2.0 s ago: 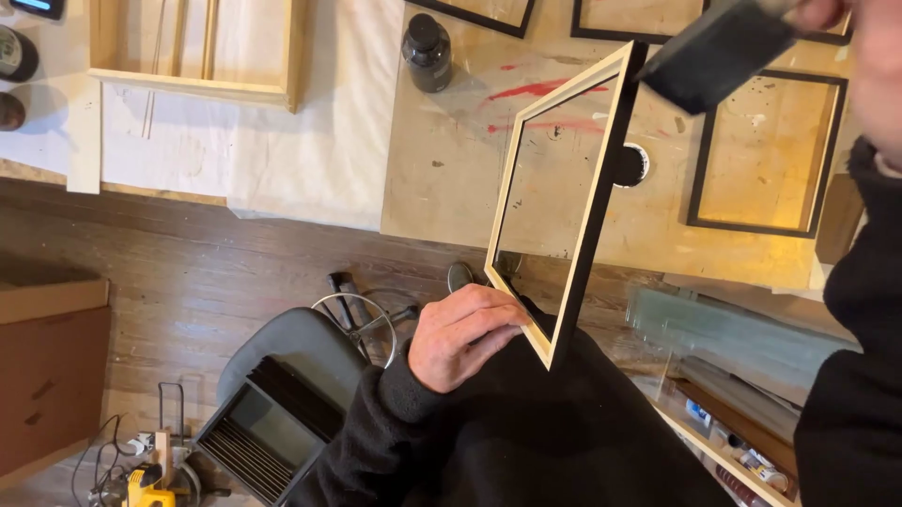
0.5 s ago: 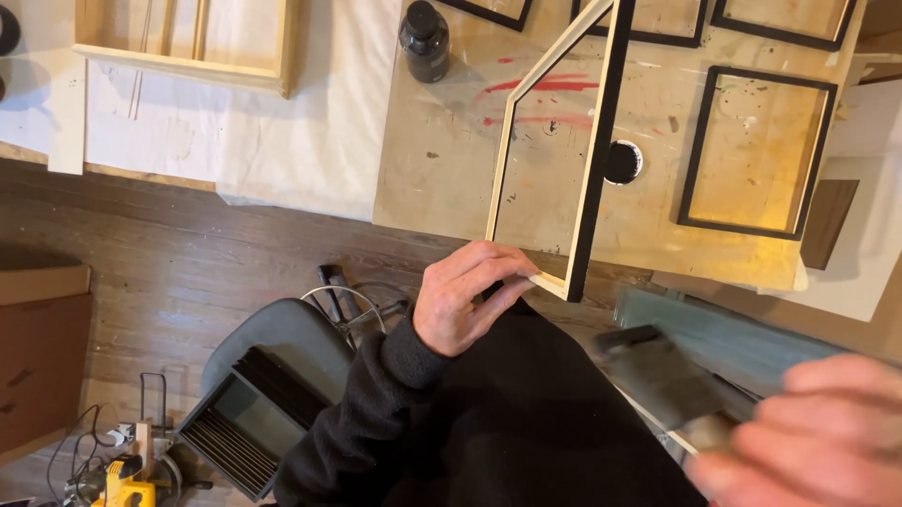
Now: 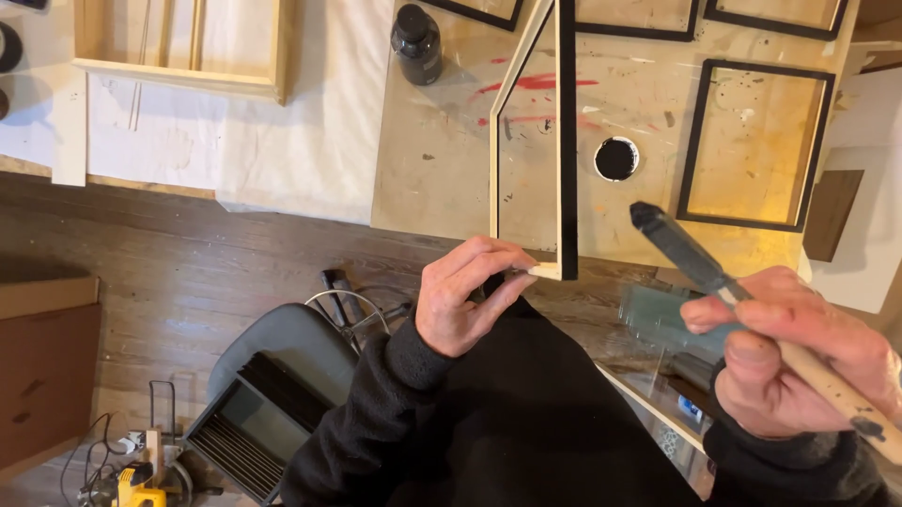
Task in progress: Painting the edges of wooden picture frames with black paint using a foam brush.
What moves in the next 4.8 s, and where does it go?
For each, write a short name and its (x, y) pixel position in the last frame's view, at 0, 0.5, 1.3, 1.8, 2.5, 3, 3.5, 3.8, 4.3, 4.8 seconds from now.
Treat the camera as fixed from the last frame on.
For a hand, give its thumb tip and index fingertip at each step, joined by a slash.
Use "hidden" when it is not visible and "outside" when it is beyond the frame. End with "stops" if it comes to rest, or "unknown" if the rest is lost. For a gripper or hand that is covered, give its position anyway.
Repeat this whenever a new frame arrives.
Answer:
wooden picture frame with black painted edges: (534, 138) (572, 167) (545, 158) (547, 153) (542, 145) (547, 148) (544, 149) (548, 160) (548, 162) (556, 159)
foam brush with wooden handle: (747, 310) (800, 266) (713, 216) (755, 170) (663, 181) (673, 177) (754, 228) (672, 208) (664, 117) (670, 12)
left hand: (528, 279)/(526, 260) (574, 192)/(571, 163) (555, 132)/(557, 108) (565, 142)/(564, 104) (554, 125)/(547, 91) (562, 156)/(556, 122) (555, 160)/(550, 125) (556, 161)/(559, 130) (531, 140)/(562, 138) (538, 140)/(567, 138)
right hand: (732, 333)/(748, 311) (784, 300)/(815, 270) (713, 214)/(695, 198) (719, 207)/(749, 192) (578, 228)/(644, 186) (580, 225)/(650, 179) (760, 222)/(769, 201) (673, 207)/(657, 201) (655, 119)/(644, 109) outside/(686, 8)

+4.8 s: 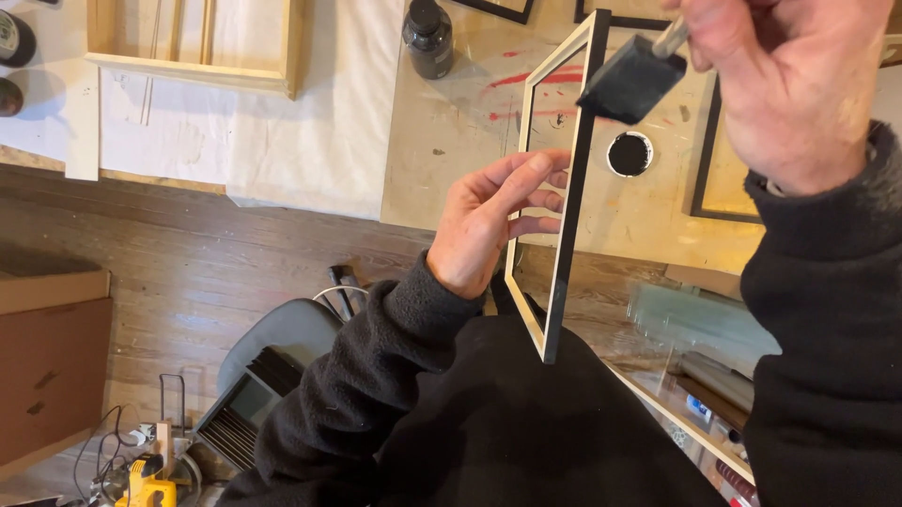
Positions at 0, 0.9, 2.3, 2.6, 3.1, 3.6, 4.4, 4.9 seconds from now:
wooden picture frame with black painted edges: (555, 183) (550, 189) (532, 195) (533, 205) (526, 211) stops
foam brush with wooden handle: (676, 35) outside (610, 306) (600, 398) (646, 405) (631, 394) (612, 432) (615, 483)
left hand: (536, 164)/(568, 161) (530, 172)/(562, 168) (508, 167)/(549, 164) (506, 171)/(545, 164) (499, 175)/(536, 163) (504, 177)/(541, 161) (505, 170)/(539, 153) (503, 171)/(540, 151)
right hand: (703, 10)/(694, 30) outside/(759, 10) (595, 325)/(597, 291) (592, 413)/(574, 377) (615, 437)/(610, 408) (612, 426)/(603, 395) (609, 463)/(590, 429) (613, 485)/(591, 450)

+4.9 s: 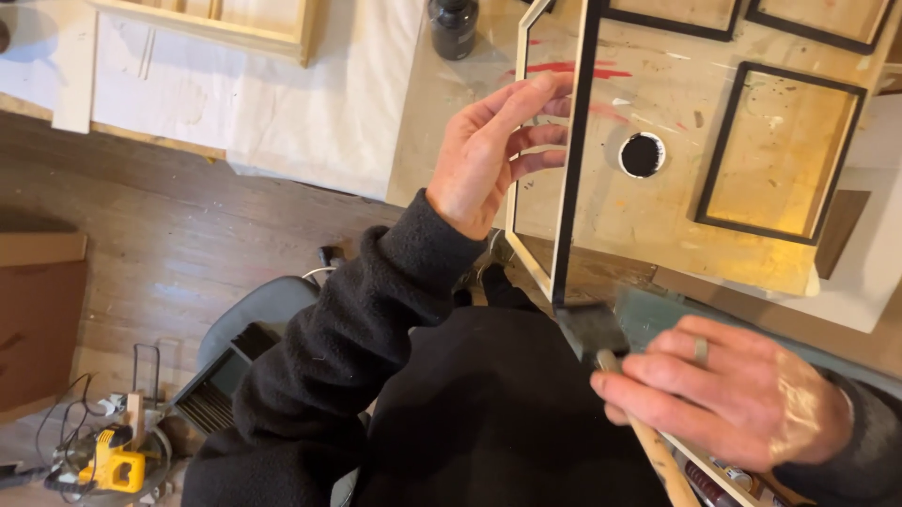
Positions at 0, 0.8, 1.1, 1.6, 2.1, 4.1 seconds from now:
wooden picture frame with black painted edges: (550, 135) (542, 133) (542, 134) (543, 130) (538, 134) (568, 127)
foam brush with wooden handle: (627, 401) (703, 334) (635, 354) (637, 385) (635, 359) hidden
left hand: (533, 87)/(569, 76) (528, 80)/(563, 70) (528, 78)/(563, 67) (523, 78)/(559, 65) (520, 76)/(558, 72) (537, 108)/(573, 110)
right hand: (623, 407)/(606, 367) (678, 354)/(692, 320) (645, 383)/(628, 334) (654, 412)/(622, 361) (657, 408)/(625, 355) outside/(833, 8)

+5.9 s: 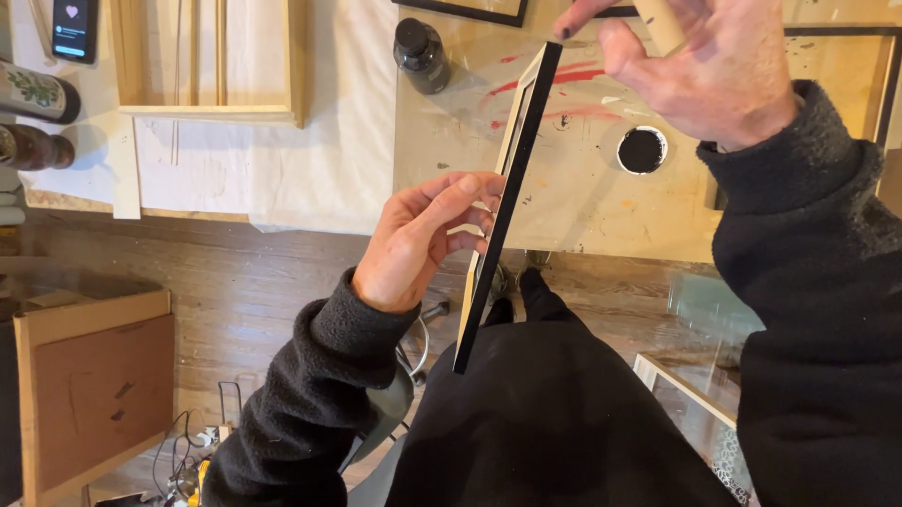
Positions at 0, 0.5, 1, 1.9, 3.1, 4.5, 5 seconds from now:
wooden picture frame with black painted edges: (507, 204) (508, 202) (497, 173) (524, 168) (541, 172) stops
foam brush with wooden handle: (655, 14) (702, 33) (581, 119) (638, 113) (765, 172) (755, 153) (764, 167)
left hand: (466, 186)/(500, 187) (468, 182)/(501, 184) (469, 160)/(500, 155) (451, 131)/(475, 136) (442, 268)/(444, 258) (487, 343)/(482, 334) (453, 312)/(447, 304)
right hand: (638, 32)/(607, 17) (636, 69)/(687, 3) (495, 187)/(565, 121) (565, 179)/(616, 115) (780, 174)/(781, 169) (769, 147)/(764, 148) (777, 162)/(772, 162)

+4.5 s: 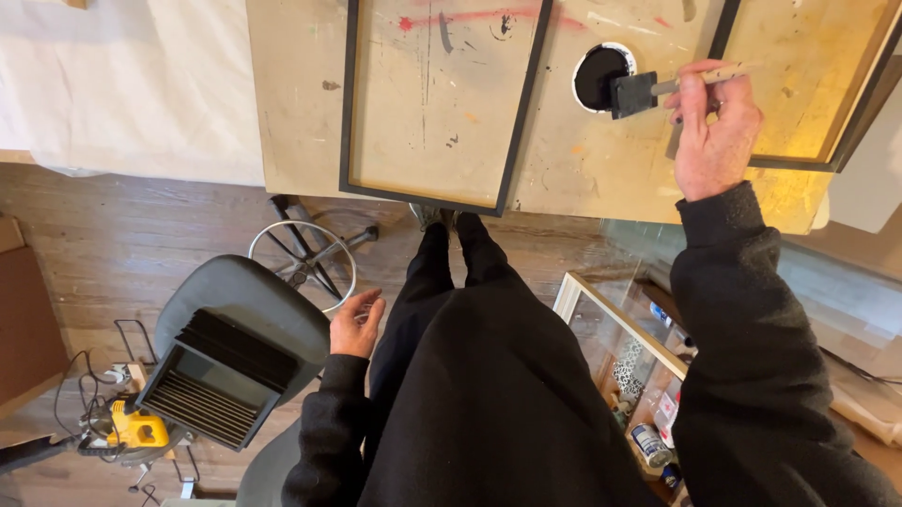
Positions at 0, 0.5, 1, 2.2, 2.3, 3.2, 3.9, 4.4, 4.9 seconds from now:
foam brush with wooden handle: (679, 85) (687, 105) (566, 169) (558, 196) (555, 201) (551, 198) (567, 153) (566, 104) (560, 94)
left hand: (381, 299)/(377, 288) (334, 270)/(327, 260) (250, 100)/(228, 70) (257, 106)/(226, 76) (257, 106)/(227, 76) (259, 106)/(227, 75) (260, 105)/(232, 75) (261, 104)/(235, 67) (260, 101)/(233, 62)
right hand: (695, 79)/(691, 78) (702, 100)/(697, 99) (570, 165)/(566, 164) (555, 196)/(552, 191) (554, 196)/(552, 192) (554, 192)/(553, 188) (565, 152)/(564, 150) (568, 96)/(568, 99) (562, 86)/(562, 89)

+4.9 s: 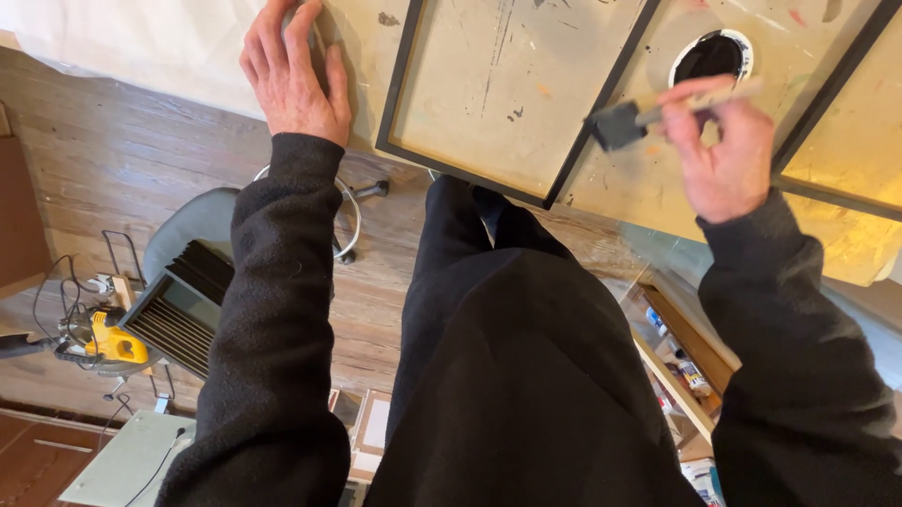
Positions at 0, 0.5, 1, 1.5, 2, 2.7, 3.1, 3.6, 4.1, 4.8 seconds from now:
foam brush with wooden handle: (668, 111) (676, 102) (689, 75) (698, 45) (701, 37) outside outside outside (654, 95) (629, 143)
right hand: (674, 103)/(671, 105) (684, 86)/(681, 90) (698, 59)/(697, 61) (711, 23)/(708, 19) (714, 18)/(711, 14) outside outside outside (654, 103)/(662, 78) (615, 164)/(617, 137)

